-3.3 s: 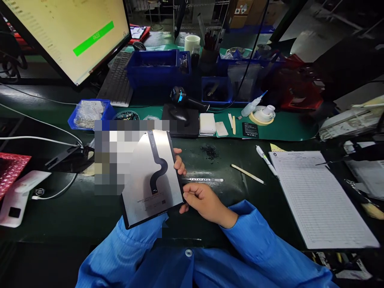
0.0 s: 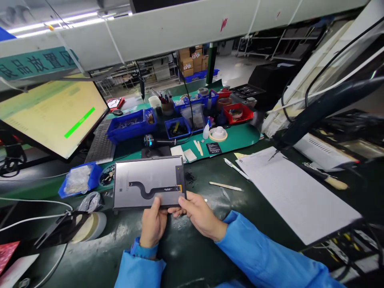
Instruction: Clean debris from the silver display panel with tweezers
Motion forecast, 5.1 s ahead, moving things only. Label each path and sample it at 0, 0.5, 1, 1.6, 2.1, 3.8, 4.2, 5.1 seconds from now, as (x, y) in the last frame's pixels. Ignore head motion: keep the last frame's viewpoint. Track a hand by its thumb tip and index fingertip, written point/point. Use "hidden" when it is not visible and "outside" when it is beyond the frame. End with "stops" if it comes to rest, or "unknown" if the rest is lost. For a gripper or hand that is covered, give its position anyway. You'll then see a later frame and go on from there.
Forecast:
silver display panel with black flex cable: (149, 183) (155, 186) (154, 184) (167, 191) (155, 187) (178, 203) outside outside
left hand: (162, 197)/(163, 190) (157, 194)/(154, 184) (157, 195)/(152, 184) (163, 201)/(161, 192) (153, 197)/(148, 191) (163, 201)/(165, 196) (132, 270)/(135, 287) outside
right hand: (179, 198)/(172, 202) (184, 195)/(187, 210) (185, 195)/(185, 205) (201, 175)/(196, 181) (192, 189)/(185, 189) (191, 186)/(191, 185) (173, 224)/(176, 218) (154, 273)/(161, 253)

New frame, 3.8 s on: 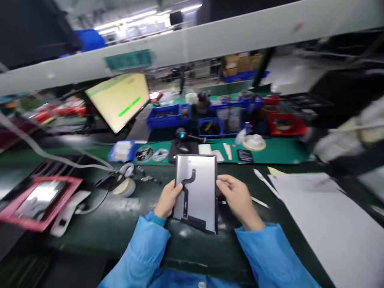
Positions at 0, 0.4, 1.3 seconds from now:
silver display panel with black flex cable: (196, 192) (124, 243) outside
left hand: (183, 186)/(185, 183) (148, 230)/(148, 242) outside
right hand: (212, 181)/(212, 180) (189, 207)/(190, 205) (166, 238)/(172, 227)

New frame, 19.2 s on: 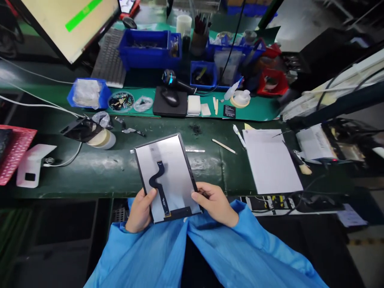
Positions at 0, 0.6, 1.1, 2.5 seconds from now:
silver display panel with black flex cable: (167, 178) (171, 180) (173, 184) (168, 168)
left hand: (156, 188)/(158, 184) (162, 192)/(160, 191) (163, 191)/(161, 188) (161, 177)/(163, 175)
right hand: (191, 193)/(190, 197) (200, 188)/(195, 185) (202, 189)/(196, 188) (198, 194)/(194, 192)

